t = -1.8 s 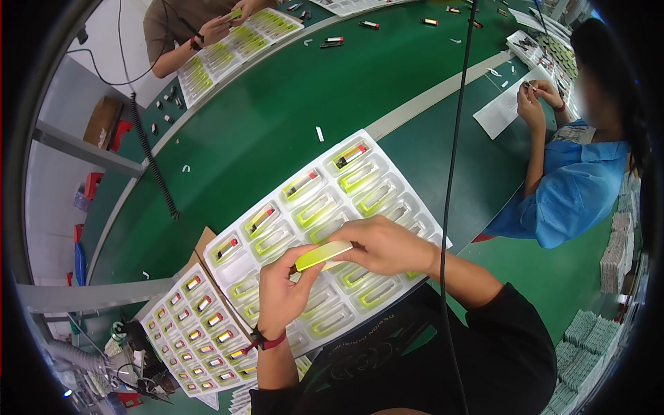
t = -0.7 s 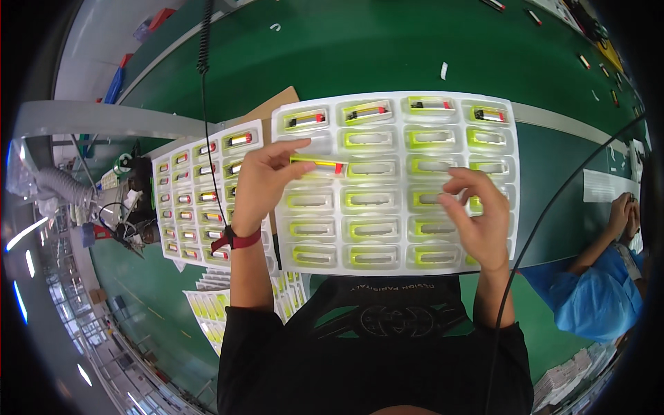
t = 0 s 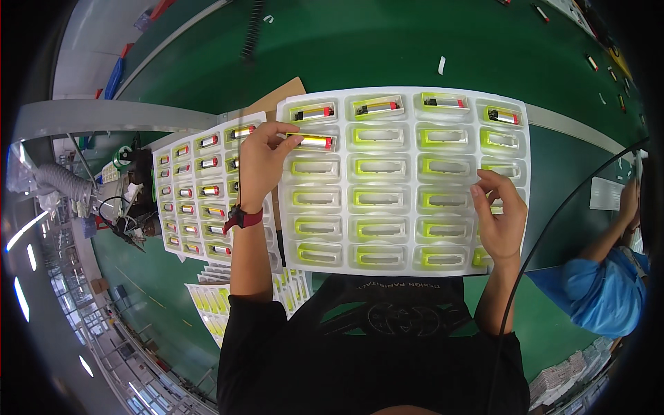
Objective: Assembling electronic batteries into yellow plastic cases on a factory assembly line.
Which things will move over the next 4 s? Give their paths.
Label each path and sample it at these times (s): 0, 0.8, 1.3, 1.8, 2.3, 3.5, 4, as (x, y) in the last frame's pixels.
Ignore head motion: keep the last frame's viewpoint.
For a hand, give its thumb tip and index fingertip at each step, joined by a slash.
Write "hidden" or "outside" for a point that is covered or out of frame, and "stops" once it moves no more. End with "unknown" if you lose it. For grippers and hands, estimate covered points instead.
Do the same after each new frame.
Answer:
yellow plastic case: (378, 136) (378, 136) (378, 136) (378, 136) (435, 166) (444, 193) (448, 209)
silver battery with red cap: (621, 102) (621, 102) (572, 94) (465, 161) (443, 182) (456, 187) (433, 201)
left hand: (298, 139)/(294, 131) (291, 139)/(285, 129) (343, 146)/(344, 134) (365, 145)/(368, 127) (415, 188)/(431, 161) (438, 217)/(452, 166) (443, 229)/(458, 184)
right hand: (475, 189)/(480, 173) (520, 54)/(520, 51) (577, 106)/(578, 101) (489, 188)/(474, 152) (471, 216)/(467, 179) (482, 226)/(501, 197) (471, 233)/(477, 204)

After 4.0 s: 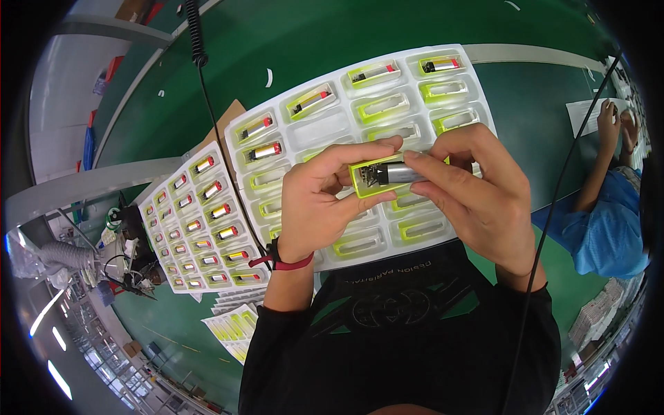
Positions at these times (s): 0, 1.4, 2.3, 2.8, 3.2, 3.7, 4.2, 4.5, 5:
yellow plastic case: (388, 174) (387, 159) (308, 136) (314, 135) hidden hidden hidden hidden (348, 123)
yellow plastic case: (382, 106) (382, 106) (382, 106) (382, 106) (382, 106) (389, 103) (390, 99) (399, 98) (400, 160)
silver battery with red cap: (396, 173) (411, 160) (311, 131) (318, 129) hidden hidden hidden hidden (348, 122)
silver battery with red cap: outside outside outside outside (449, 47) (515, 146) (519, 134) (535, 138) (518, 151)
left hand: (392, 197)/(390, 146) (376, 167)/(378, 145) (305, 145)/(304, 134) (299, 134)/(299, 130) (362, 125)/(365, 109) (377, 115)/(379, 97) (374, 111)/(395, 92) (381, 99)/(398, 91) (407, 151)/(419, 127)
right hand: (425, 192)/(412, 159) (398, 163)/(405, 147) (414, 107)/(415, 85) outside (455, 50)/(434, 51) (488, 147)/(459, 131) (492, 135)/(468, 124) (486, 151)/(469, 131) (474, 166)/(480, 131)

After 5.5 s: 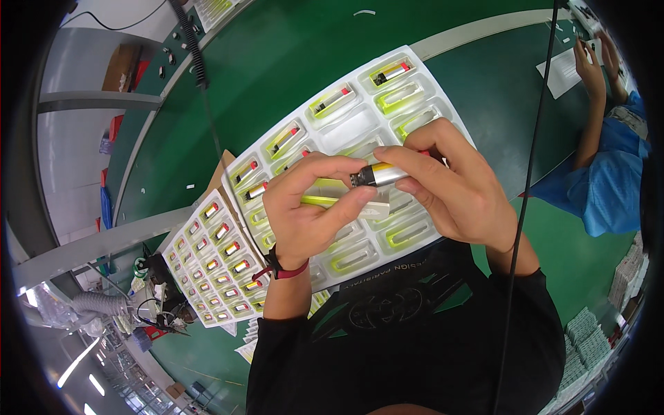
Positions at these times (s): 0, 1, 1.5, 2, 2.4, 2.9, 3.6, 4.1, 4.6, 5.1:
yellow plastic case: (343, 204) (345, 200) (379, 182) (374, 179) (371, 172) (369, 161) (367, 161) (361, 196) (361, 203) (361, 133)
silver battery with red cap: (384, 173) (393, 171) (373, 185) (370, 177) (369, 166) (371, 155) hidden hidden hidden (360, 131)
left hand: (365, 189)/(358, 154) (344, 193)/(345, 158) (363, 195)/(365, 155) (364, 193)/(364, 157) (361, 188)/(357, 156) (361, 180)/(355, 150) (352, 171)/(352, 155) (355, 199)/(353, 181) (357, 213)/(347, 188) (349, 154)/(343, 139)
right hand: (400, 187)/(388, 154) (403, 195)/(393, 157) (415, 193)/(397, 165) (403, 194)/(384, 162) (395, 183)/(390, 138) (390, 149)/(397, 128) (379, 170)/(384, 151) (387, 203)/(378, 178) (388, 205)/(382, 189) (366, 134)/(373, 121)

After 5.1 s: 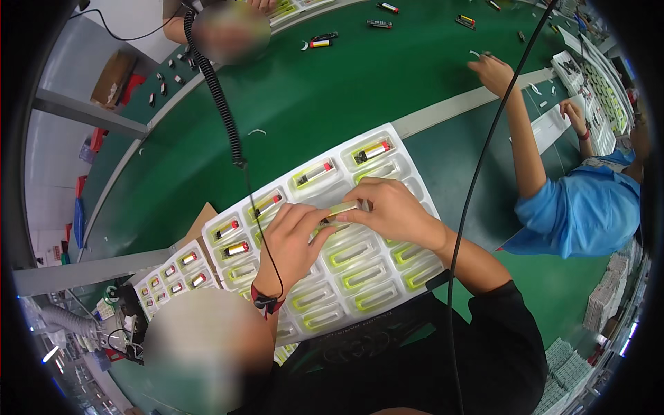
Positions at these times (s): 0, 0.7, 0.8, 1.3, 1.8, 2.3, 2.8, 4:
yellow plastic case: (340, 213) (327, 207) (327, 205) hidden hidden hidden (325, 208) (325, 208)
yellow plastic case: (378, 172) (378, 172) (378, 172) (378, 172) (385, 171) (357, 250) (313, 306) (325, 273)
silver battery with red cap: (340, 215) (328, 207) (327, 204) hidden hidden hidden (327, 208) (327, 208)
silver battery with red cap: (466, 21) (466, 21) (466, 21) (414, 80) (418, 168) (389, 237) (362, 278) (352, 245)
left hand: (326, 229)/(323, 216) (314, 207)/(314, 203) (313, 207)/(313, 203) (360, 188)/(361, 170) (365, 186)/(369, 167) (338, 259)/(346, 225) (327, 288)/(321, 257) (331, 273)/(315, 232)
right hand: (344, 213)/(351, 199) (392, 161)/(391, 152) (420, 121)/(420, 113) (418, 90)/(419, 81) (422, 183)/(415, 168) (387, 257)/(389, 225) (367, 290)/(365, 260) (372, 265)/(368, 236)

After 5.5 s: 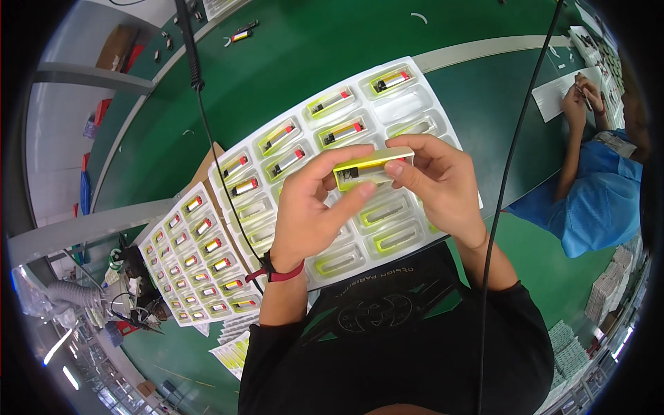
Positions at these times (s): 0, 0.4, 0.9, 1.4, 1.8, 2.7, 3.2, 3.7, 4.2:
yellow plastic case: (373, 166) (367, 159) (375, 200) (399, 99) (404, 109) stops
yellow plastic case: (253, 211) (253, 211) (253, 211) (253, 211) (253, 211) (256, 208) (287, 188) (304, 187) (313, 179)
silver battery with red cap: (371, 169) (383, 142) (394, 117) (402, 98) (406, 108) (400, 106) stops
silver battery with red cap: hidden outside outside outside outside (276, 233) (237, 231) (270, 195) (272, 194)
left hand: (364, 184)/(362, 147) (352, 172)/(350, 152) (360, 207)/(364, 186) (389, 103)/(386, 98) (390, 117)/(388, 110) (253, 219)/(245, 204) (280, 215)/(282, 181) (281, 200)/(290, 174) (327, 211)/(312, 182)
right hand: (388, 169)/(388, 144) (382, 171)/(384, 151) (384, 209)/(389, 192) (462, 11)/(465, 8) outside (346, 195)/(324, 187) (319, 216)/(299, 182) (349, 192)/(355, 137) (343, 202)/(348, 150)

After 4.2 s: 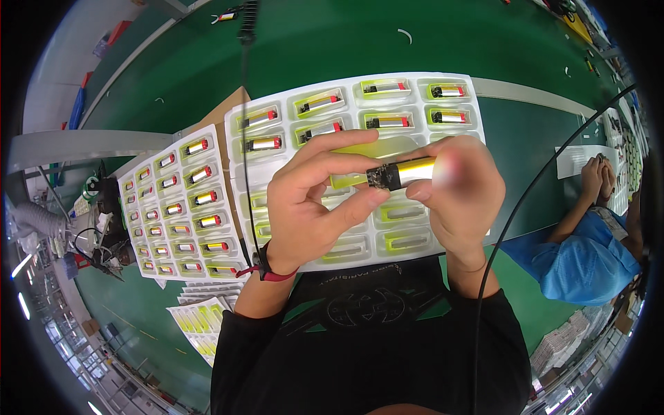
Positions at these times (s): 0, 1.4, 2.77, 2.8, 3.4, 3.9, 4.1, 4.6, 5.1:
yellow plastic case: (371, 161) (366, 152) (384, 163) (385, 161) (386, 167) (394, 186) (397, 210) (348, 226) (244, 174)
silver battery with red cap: (409, 171) (413, 178) (423, 168) (428, 169) hidden hidden hidden hidden (254, 169)
left hand: (379, 199)/(376, 164) (368, 189)/(371, 158) (382, 184)/(384, 147) (378, 180)/(380, 149) (378, 174)/(379, 150) (374, 180)/(369, 148) (376, 192)/(369, 160) (339, 257)/(336, 212) (239, 180)/(233, 170)
right hand: (402, 195)/(424, 146) (408, 202)/(410, 166) (402, 179)/(403, 159) (403, 179)/(405, 158) (407, 178)/(404, 161) (416, 195)/(429, 162) (415, 217)/(434, 193) (362, 244)/(360, 220) (497, 61)/(506, 53)

